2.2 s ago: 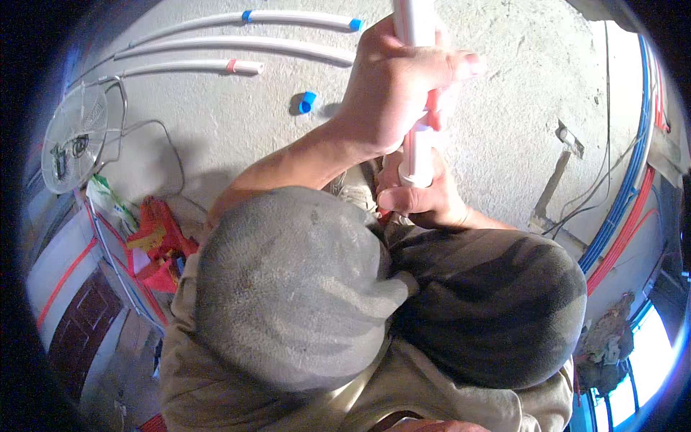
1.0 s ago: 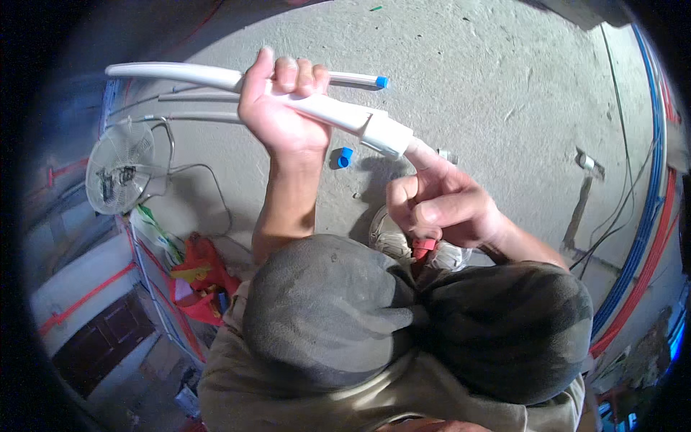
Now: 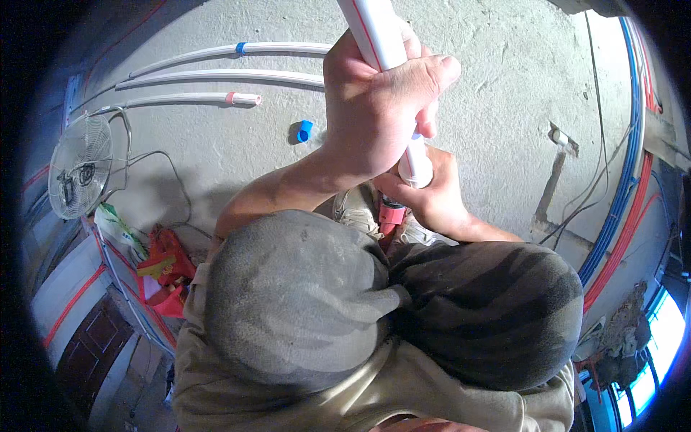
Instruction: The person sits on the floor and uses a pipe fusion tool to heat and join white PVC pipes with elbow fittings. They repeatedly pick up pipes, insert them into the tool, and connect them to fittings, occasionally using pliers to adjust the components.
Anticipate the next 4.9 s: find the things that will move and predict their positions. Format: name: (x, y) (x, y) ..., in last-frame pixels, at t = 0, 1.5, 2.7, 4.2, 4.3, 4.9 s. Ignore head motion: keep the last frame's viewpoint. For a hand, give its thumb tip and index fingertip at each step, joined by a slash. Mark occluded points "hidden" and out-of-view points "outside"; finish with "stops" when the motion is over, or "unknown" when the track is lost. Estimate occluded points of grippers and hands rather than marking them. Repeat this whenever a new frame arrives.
white pipe with elbow fitting: (383, 49) (128, 139) (250, 52) (220, 125) (215, 126) (260, 85)
left hand: (449, 65)/(407, 86) (239, 167)/(262, 171) (318, 28)/(320, 85) (322, 179)/(329, 155) (318, 183)/(318, 156) (368, 87)/(360, 122)
right hand: (375, 181)/(392, 174) (359, 196)/(367, 179) (361, 194)/(377, 184) (362, 204)/(382, 173) (362, 208)/(380, 172) (381, 188)/(394, 175)

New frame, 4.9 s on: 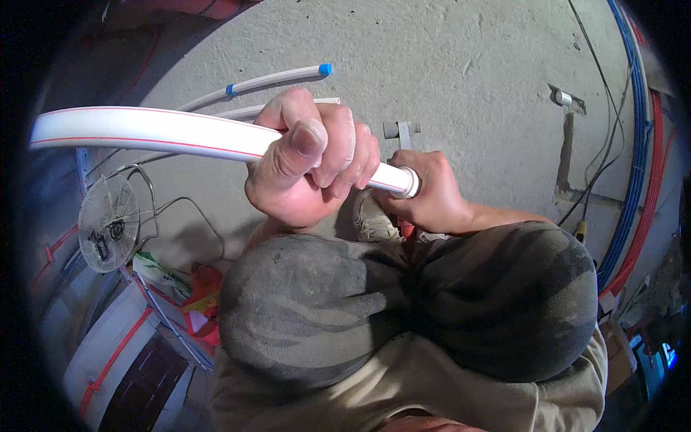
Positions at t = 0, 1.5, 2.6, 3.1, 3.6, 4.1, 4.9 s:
white pipe with elbow fitting: (232, 140) (277, 87) (248, 116) (426, 58) (439, 69) (446, 70) (446, 70)
white pipe with red stripe: (238, 113) (238, 113) (238, 113) (238, 113) (238, 113) (210, 103) (93, 213)
white elbow fitting: (563, 98) (563, 98) (563, 98) (563, 98) (529, 107) (463, 128) (460, 119)
left hand: (296, 131)/(311, 158) (263, 69)/(284, 102) (306, 94)/(298, 121) (384, 79)/(369, 74) (417, 72)/(409, 59) (288, 114)/(291, 98) (336, 126)/(336, 113)
right hand: (381, 196)/(391, 181) (378, 235)/(381, 222) (370, 213)/(376, 195) (437, 130)/(438, 115) (564, 93)/(573, 98) (464, 146)/(424, 105) (401, 136)/(392, 107)

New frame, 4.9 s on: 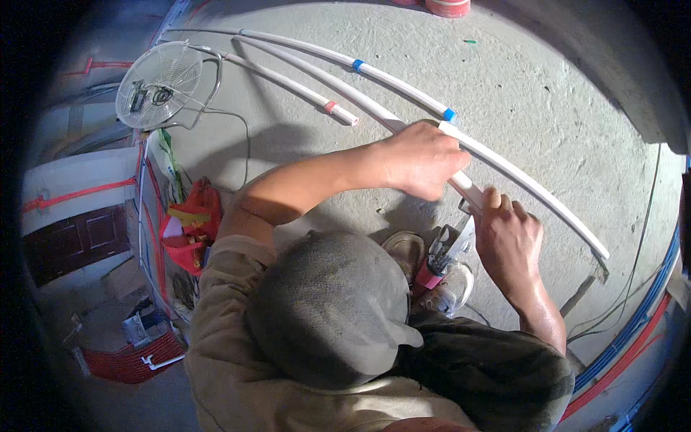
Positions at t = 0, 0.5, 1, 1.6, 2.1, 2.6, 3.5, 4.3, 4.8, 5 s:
white pipe with red stripe: (362, 100) (333, 119) (381, 136) (386, 149) (430, 187) (443, 172) (442, 190) (419, 171) (411, 169) (412, 167)
white elbow fitting: (527, 234) (524, 231) (501, 257) (515, 274) (500, 297) (508, 293) (490, 276) (480, 272) (483, 277) (487, 277)
left hand: (438, 174)/(445, 164) (430, 158)/(421, 145) (407, 169)/(406, 167) (396, 184)/(390, 170) (432, 225)/(420, 206) (438, 215)/(424, 197) (442, 226)/(425, 207) (428, 225)/(415, 206) (423, 224)/(413, 205) (424, 220)/(413, 202)
right hand: (478, 218)/(489, 193) (530, 226)/(517, 213) (503, 254)/(494, 247) (505, 273)/(510, 262) (489, 301)/(497, 289) (493, 289)/(504, 286) (480, 283)/(488, 278) (473, 279)/(478, 271) (474, 285)/(482, 274) (476, 285)/(484, 272)

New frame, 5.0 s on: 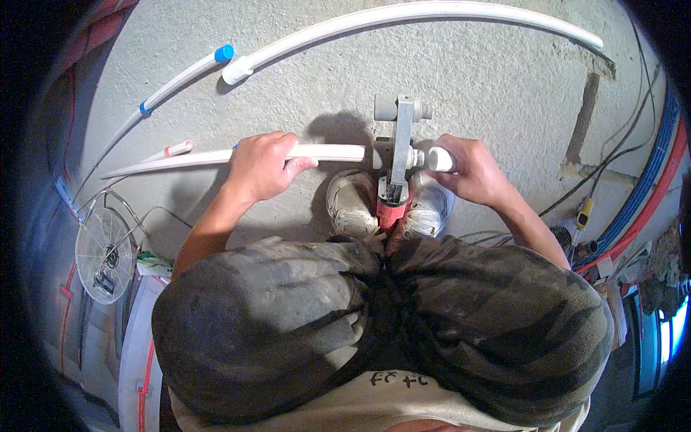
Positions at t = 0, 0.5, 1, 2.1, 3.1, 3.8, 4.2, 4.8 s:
white pipe with red stripe: (232, 157) (233, 157) (232, 158) (234, 150) (228, 152) (232, 129) (244, 133) (267, 142)
white elbow fitting: (441, 160) (457, 152) (453, 207) (440, 166) (492, 141) (484, 127) stops
black pipe cutter pliers: hidden hidden hidden hidden hidden hidden (567, 289) (563, 265)
left hand: (313, 163)/(290, 154) (314, 165)/(291, 156) (315, 165)/(289, 156) (319, 153)/(295, 145) (291, 137)/(275, 124) (250, 108)/(249, 85) (244, 93)/(253, 69) outside
right hand: (433, 177)/(434, 155) (450, 178)/(428, 144) (446, 218)/(449, 208) (423, 158)/(439, 156) (471, 140)/(489, 135) (455, 214)/(460, 216) (469, 260)/(468, 259) (559, 280)/(557, 273)

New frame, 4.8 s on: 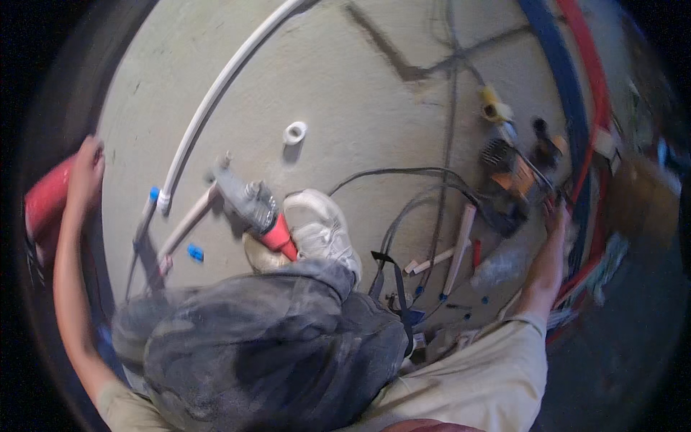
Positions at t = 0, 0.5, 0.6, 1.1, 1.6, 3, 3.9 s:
black pipe cutter pliers: (543, 178) (536, 170) (551, 178) outside (170, 206) (230, 169) (230, 171)
left hand: (98, 161)/(99, 146) (92, 250)/(88, 245) (98, 254)/(93, 250) (142, 161)/(206, 170) (184, 211)/(189, 186) (210, 218)/(219, 226) (207, 218)/(216, 228)
right hand: (560, 196)/(555, 192) (549, 174)/(544, 179) (567, 181)/(562, 183) (347, 72)/(333, 52) (193, 186)/(178, 153) (276, 166)/(279, 150) (275, 160)/(272, 147)

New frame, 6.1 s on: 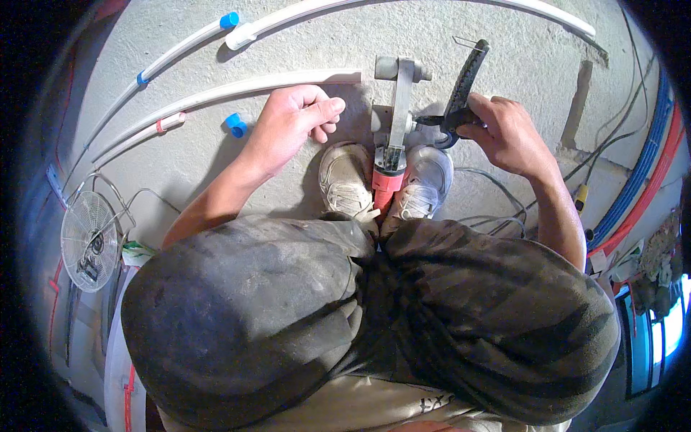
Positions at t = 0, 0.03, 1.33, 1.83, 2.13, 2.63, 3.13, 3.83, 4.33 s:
black pipe cutter pliers: (456, 110) (456, 110) (461, 121) (462, 128) (463, 131) (458, 151) (446, 157) (472, 172) (536, 341)
left hand: (339, 103)/(336, 119) (340, 103)/(336, 119) (341, 106)/(337, 122) (340, 106)/(336, 121) (338, 106)/(334, 122) (338, 109)/(334, 123) (339, 111)/(334, 126) (380, 160)/(411, 123) (382, 296)/(417, 281)
right hand: (465, 129)/(475, 116) (465, 129)/(476, 117) (463, 141)/(473, 136) (463, 145)/(472, 140) (463, 148)/(466, 137) (469, 155)/(456, 134) (463, 158)/(453, 137) (471, 200)/(454, 169) (502, 355)/(478, 339)

